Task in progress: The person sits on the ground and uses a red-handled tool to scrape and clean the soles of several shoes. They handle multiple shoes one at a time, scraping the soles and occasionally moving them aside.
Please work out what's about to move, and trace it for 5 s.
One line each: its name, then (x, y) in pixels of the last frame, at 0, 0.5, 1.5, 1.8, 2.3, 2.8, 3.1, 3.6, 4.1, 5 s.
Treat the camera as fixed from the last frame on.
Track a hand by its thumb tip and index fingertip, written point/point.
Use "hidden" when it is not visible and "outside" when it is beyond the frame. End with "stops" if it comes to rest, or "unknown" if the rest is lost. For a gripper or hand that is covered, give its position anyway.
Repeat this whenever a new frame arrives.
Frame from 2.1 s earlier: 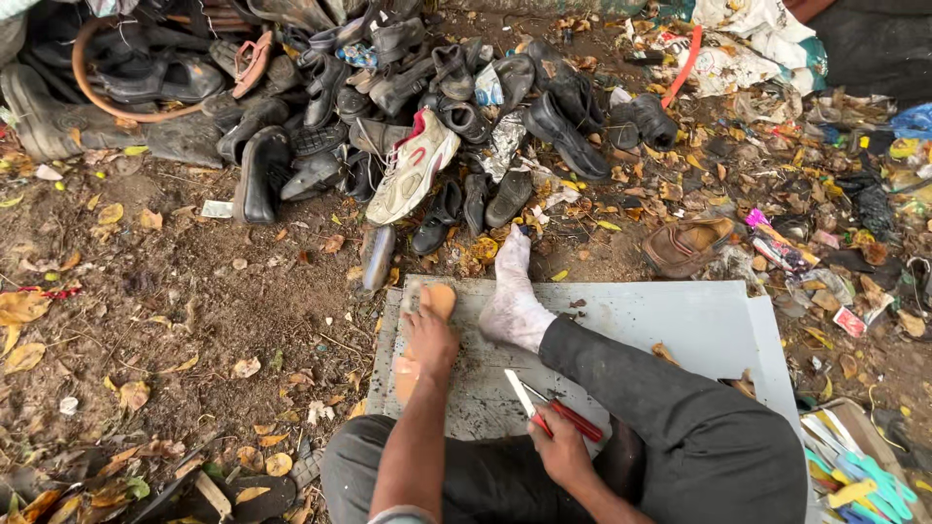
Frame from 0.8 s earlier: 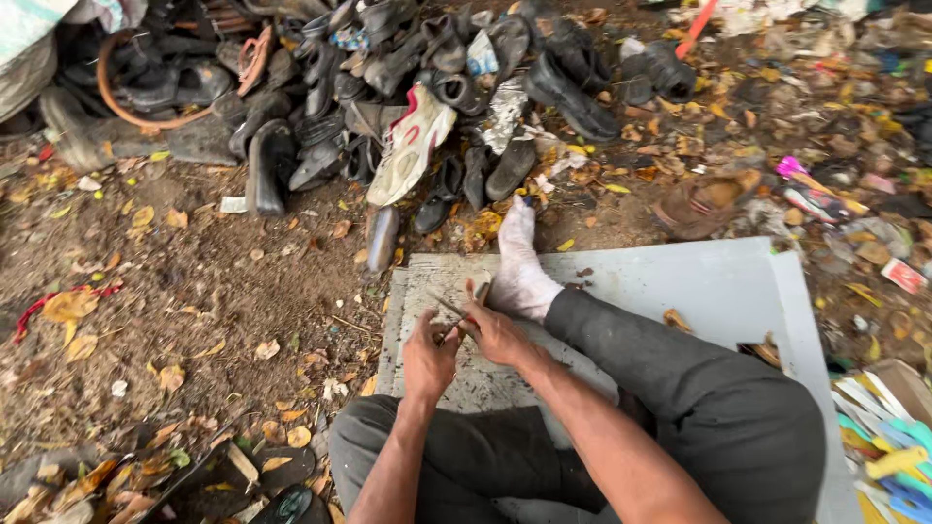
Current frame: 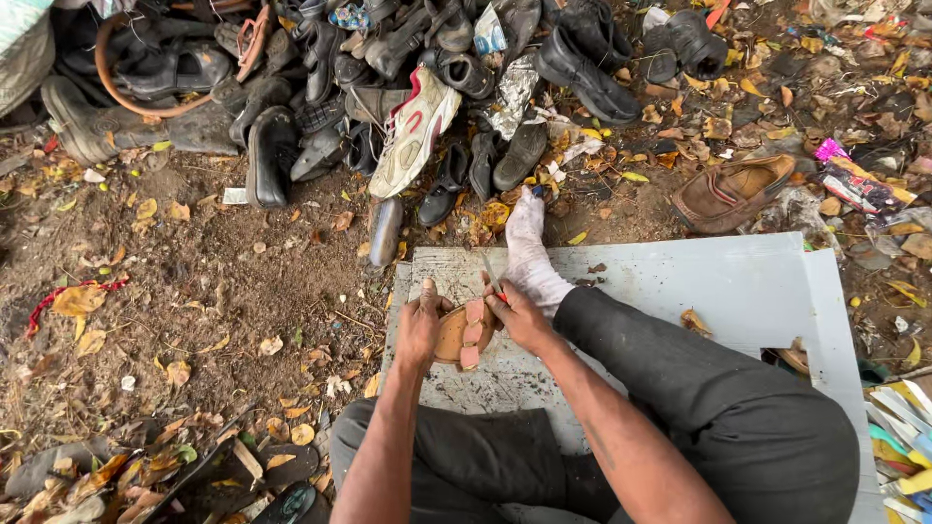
tan leather sandal: (462, 333) (489, 329) (518, 338) (524, 338) (524, 340) (525, 330) (526, 329) (532, 326) stops
flat-bladed knife with red handle: (497, 284) (502, 277) (531, 304) (540, 316) (534, 315) (538, 315) (545, 402) (545, 324) (549, 333) (559, 358)
left hand: (433, 281)/(451, 309) (479, 307)/(469, 313) (507, 310)/(493, 326) (509, 310)/(500, 318) (514, 304)/(511, 318) (514, 304)/(511, 317) (518, 301)/(513, 309) (508, 293)/(509, 307) stops
right hand: (489, 298)/(484, 290) (500, 293)/(494, 292) (544, 337)/(539, 305) (549, 341)/(547, 313) (544, 339)/(543, 313) (549, 357)/(552, 313) (560, 424)/(553, 381) (550, 349)/(553, 318) (554, 372)/(560, 338) (562, 408)/(564, 366)

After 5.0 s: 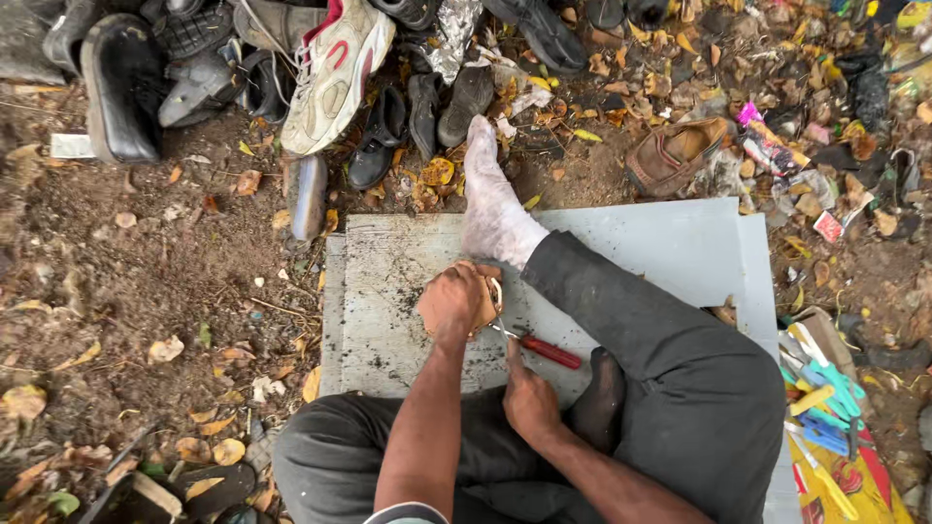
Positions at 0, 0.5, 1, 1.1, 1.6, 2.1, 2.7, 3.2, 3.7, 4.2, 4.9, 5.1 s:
tan leather sandal: (481, 301) (474, 310) (478, 309) (469, 331) (441, 362) (405, 328) (423, 272) (447, 294) (432, 294) (436, 296) (428, 292) (427, 293)
flat-bladed knife with red handle: (508, 335) (495, 313) (520, 332) (513, 318) (502, 332) (464, 335) (542, 341) (501, 327) (436, 305) (490, 333) (446, 313) (443, 303)
left hand: (456, 269)/(455, 285) (454, 270)/(454, 288) (460, 280)/(454, 288) (459, 289)/(454, 299) (425, 311)/(420, 323) (457, 334)/(440, 323) (438, 298)/(424, 278) (455, 313)/(447, 300) (429, 314)/(425, 302) (444, 303)/(413, 305) (417, 307)/(411, 325) (419, 310)/(414, 324)
right hand: (515, 385)/(514, 342) (503, 350)/(502, 309) (511, 356)/(525, 325) (490, 346)/(512, 315) (487, 354)/(479, 353) (456, 356)/(454, 340) (530, 363)/(523, 350) (510, 344)/(499, 336) (459, 323)/(450, 316) (500, 348)/(498, 345) (462, 323)/(458, 320) (456, 320)/(454, 322)

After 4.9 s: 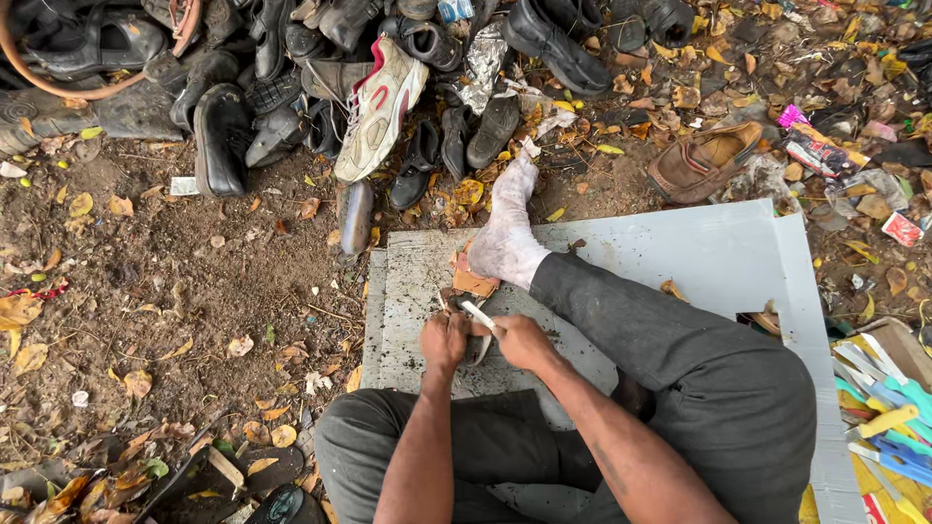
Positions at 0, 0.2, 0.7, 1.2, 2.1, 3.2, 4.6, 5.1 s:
flat-bladed knife with red handle: (482, 317) (478, 308) (486, 336) (498, 349) (500, 327) hidden (462, 319) (476, 314)
left hand: (457, 312)/(452, 329) (458, 315)/(454, 328) (452, 315)/(462, 321) (456, 313)/(461, 319) (475, 329)/(471, 334) (480, 312)/(456, 302) (447, 329)/(434, 309) (449, 342)/(441, 323)
right hand: (497, 328)/(494, 325) (490, 324)/(489, 326) (504, 356)/(499, 356) (515, 361)/(509, 353) (506, 347)/(514, 349) (507, 387)/(497, 373) (486, 330)/(491, 330) (497, 338)/(501, 340)

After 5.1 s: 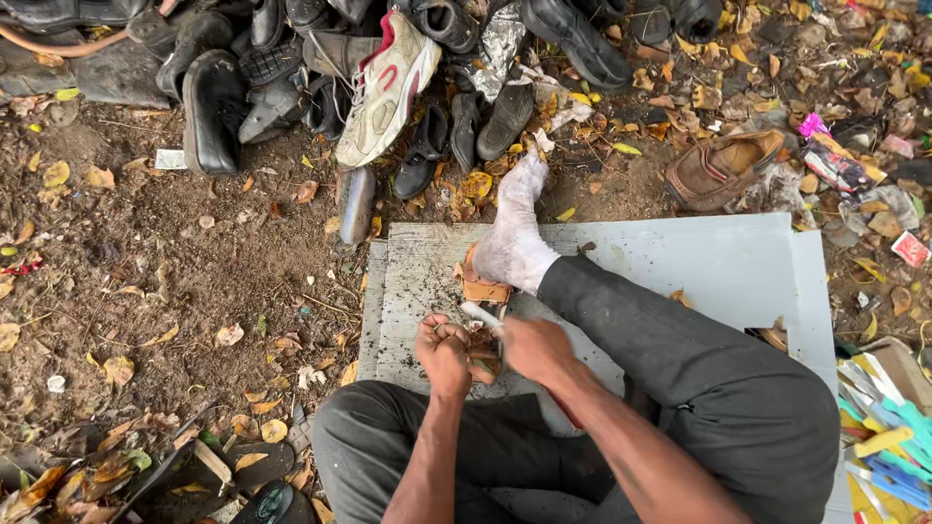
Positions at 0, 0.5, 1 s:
flat-bladed knife with red handle: (485, 316) (504, 331) hidden
left hand: (456, 343)/(448, 323) (460, 353)/(448, 336) (442, 387)/(434, 371)
right hand: (507, 342)/(510, 343) (520, 355)/(526, 357) (532, 374)/(535, 376)

